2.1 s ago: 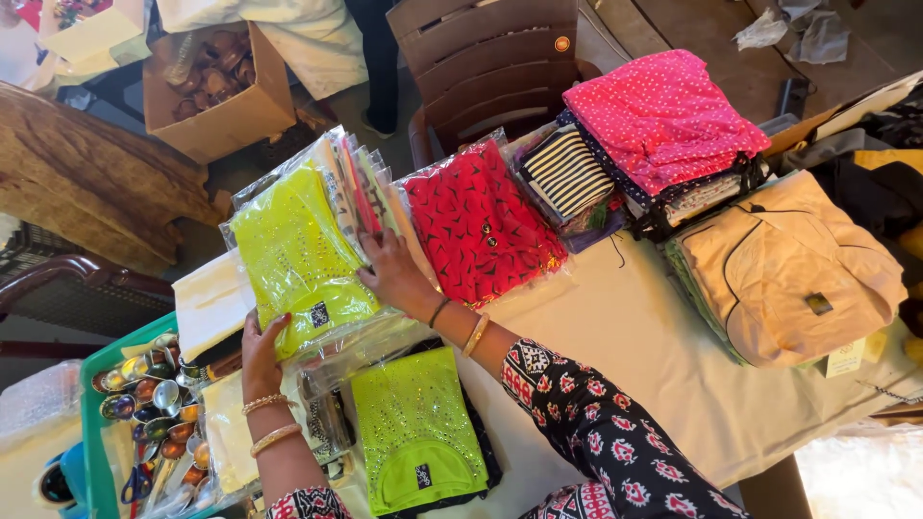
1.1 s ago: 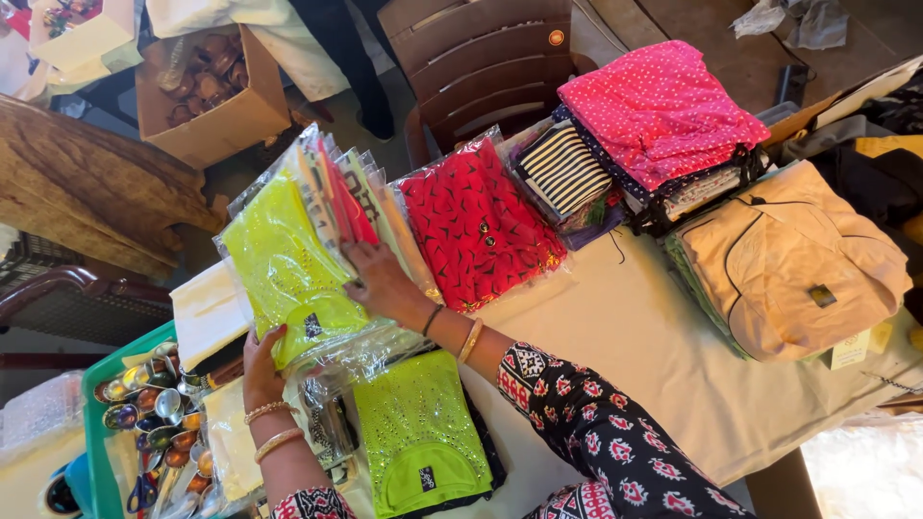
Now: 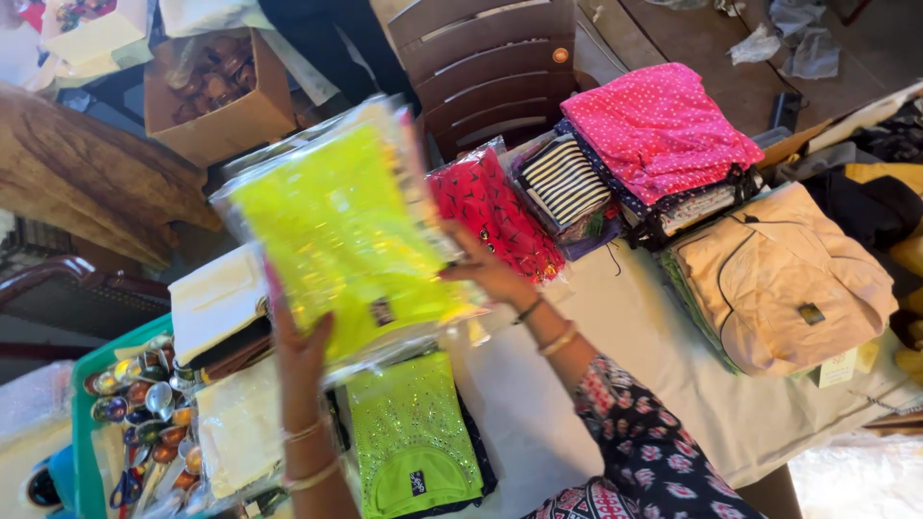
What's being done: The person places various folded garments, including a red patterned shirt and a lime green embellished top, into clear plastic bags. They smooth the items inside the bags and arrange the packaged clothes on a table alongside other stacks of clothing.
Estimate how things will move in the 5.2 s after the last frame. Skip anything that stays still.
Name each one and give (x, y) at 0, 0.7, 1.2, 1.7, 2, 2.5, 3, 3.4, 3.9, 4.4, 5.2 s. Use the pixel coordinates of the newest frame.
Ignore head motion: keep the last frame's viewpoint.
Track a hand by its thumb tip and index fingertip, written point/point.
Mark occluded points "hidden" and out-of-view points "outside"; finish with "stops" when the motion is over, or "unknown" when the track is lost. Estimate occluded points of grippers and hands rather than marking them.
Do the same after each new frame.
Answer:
bagged lime green embellished top: (346, 242) (474, 225) (471, 219) (490, 238) (568, 327) (567, 374) stops
bundle of bagged shirts with beige printed T-shirt: (404, 216) (473, 215) (467, 211) (426, 243) stops
bagged pink DREAM T-shirts: hidden (326, 258) (326, 258) (326, 258) (326, 258) (326, 258) (321, 254) (304, 247) (305, 257) (313, 249) (325, 253)
left hand: (331, 315)/(292, 279) (480, 277)/(445, 245) (496, 271)/(471, 241) (524, 355)/(520, 325) (325, 322)/(290, 312) (303, 341)/(283, 323) (292, 348)/(282, 319) (269, 335)/(255, 302) (255, 297)/(245, 278) (269, 335)/(273, 327) (309, 336)/(278, 320)
right hand: (445, 276)/(440, 222) (533, 243)/(529, 193) (528, 239)/(529, 189) (564, 249)/(545, 230) (637, 339)/(626, 321) (530, 339)/(515, 303) (409, 285)/(404, 247) (408, 255)/(393, 242) (388, 297)/(370, 249) (410, 272)/(404, 269) (410, 280)/(404, 263)

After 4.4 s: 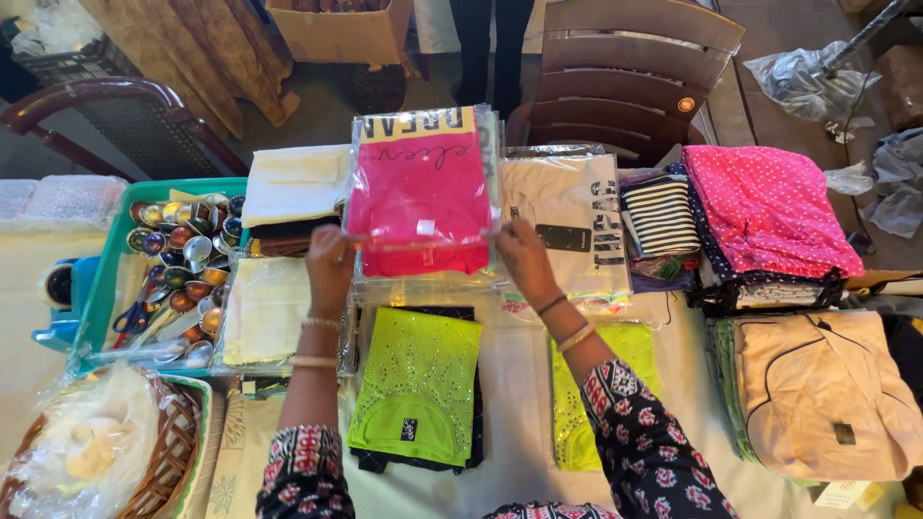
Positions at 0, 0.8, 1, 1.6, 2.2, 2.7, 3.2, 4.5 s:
bagged pink DREAM T-shirts: (423, 185) (425, 192) (425, 189) (428, 189) (424, 178) (433, 195) (436, 202) (561, 227)
left hand: (350, 243)/(359, 238) (380, 260)/(360, 233) (386, 283)/(364, 232) (375, 271)/(366, 237) (351, 231)/(354, 213) (362, 240)/(360, 245) (402, 260)/(366, 231) (577, 289)/(554, 253)
right hand: (500, 244)/(498, 239) (490, 250)/(491, 234) (477, 269)/(478, 232) (490, 253)/(486, 219) (500, 236)/(491, 217) (523, 257)/(510, 238) (491, 246)/(504, 232) (614, 271)/(637, 240)

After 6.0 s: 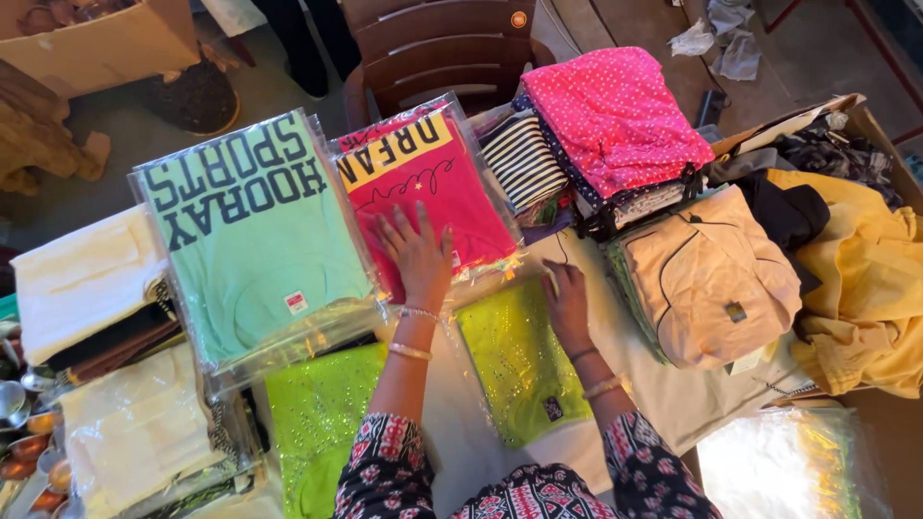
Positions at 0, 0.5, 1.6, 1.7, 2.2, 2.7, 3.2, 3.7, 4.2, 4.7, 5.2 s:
bagged lime green embellished top: (522, 360) (522, 360) (522, 360) (522, 361) (544, 404) (300, 219) (256, 240) (245, 242) (207, 215) (242, 237) (254, 222)
left hand: (448, 229)/(417, 203) (415, 409)/(398, 381) (282, 327)/(274, 298) (289, 330)/(281, 300) (285, 330)/(277, 304) (283, 337)/(276, 310) (211, 348)/(214, 330) (228, 342)/(215, 302) (138, 291)/(119, 269) (241, 288)/(208, 263) (271, 280)/(209, 252)
right hand: (542, 278)/(545, 261) (580, 373)/(589, 349) (553, 377)/(597, 343) (562, 370)/(584, 351) (584, 387)/(579, 340) (373, 214)/(369, 128) (333, 229)/(345, 180) (362, 289)/(344, 258) (328, 229)/(321, 223) (359, 288)/(339, 272) (458, 368)/(447, 348)

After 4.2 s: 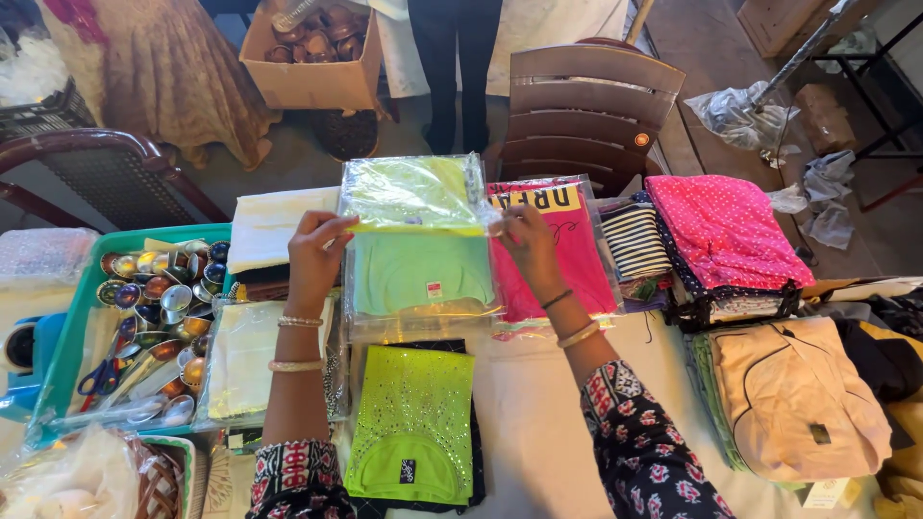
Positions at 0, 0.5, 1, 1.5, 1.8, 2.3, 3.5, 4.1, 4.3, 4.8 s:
bagged lime green embellished top: (415, 198) (421, 224) (441, 231) stops
left hand: (352, 236)/(355, 214) (413, 261)/(397, 234) (433, 263)/(399, 226) (528, 487)/(521, 445) (538, 488)/(532, 446) (528, 467)/(530, 439) outside/(586, 483) outside/(588, 479) outside/(589, 480) outside/(616, 501)
right hand: (497, 234)/(497, 227) (496, 292)/(488, 272) (552, 393)/(548, 371) (622, 509)/(626, 479) (632, 509)/(636, 481) outside outside outside outside outside

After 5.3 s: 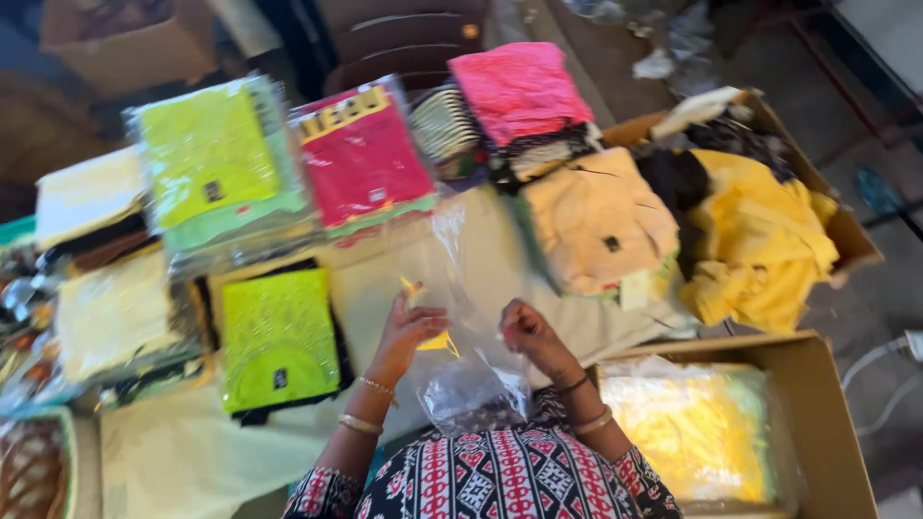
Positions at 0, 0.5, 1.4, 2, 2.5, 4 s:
lime green embellished top: (278, 339) (278, 339) (278, 339) (278, 339) (290, 317) (439, 269)
clear plastic bag: (461, 324) (393, 273) (379, 279) (360, 270) (360, 270) (375, 284)
left hand: (431, 317)/(420, 285) (371, 297)/(366, 296) (366, 287)/(364, 296) (366, 328)/(364, 313) (239, 337)/(211, 337) (398, 365)/(397, 321)
right hand: (503, 336)/(510, 329) (474, 303)/(474, 295) (463, 310)/(462, 302) (449, 306)/(449, 295) (315, 307)/(312, 286) (406, 275)/(409, 264)

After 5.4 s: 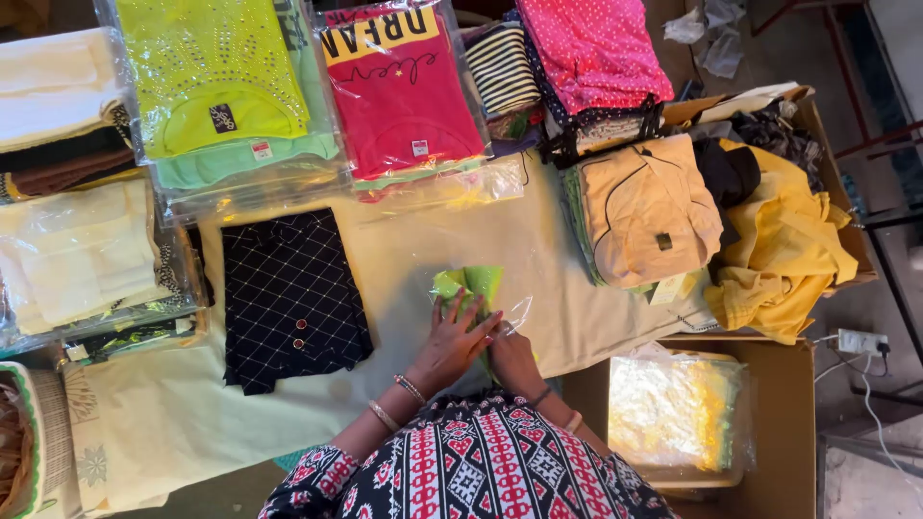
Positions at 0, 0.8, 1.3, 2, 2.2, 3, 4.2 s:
lime green embellished top: (469, 296) (471, 264) (480, 279) (465, 281) (464, 279) (452, 269) (449, 275)
clear plastic bag: (461, 267) (462, 265) (474, 281) (463, 283) (463, 280) (457, 280) (453, 278)
left hand: (489, 340)/(501, 313) (506, 378)/(518, 355) (497, 381)/(509, 366) (476, 395)/(499, 376) (475, 399)/(500, 375) (429, 356)/(418, 355) (394, 333)/(385, 337)
right hand: (487, 343)/(484, 333) (459, 285)/(466, 256) (484, 309)/(473, 298) (447, 326)/(452, 290) (444, 322)/(446, 283) (559, 333)/(565, 326) (525, 338)/(527, 331)

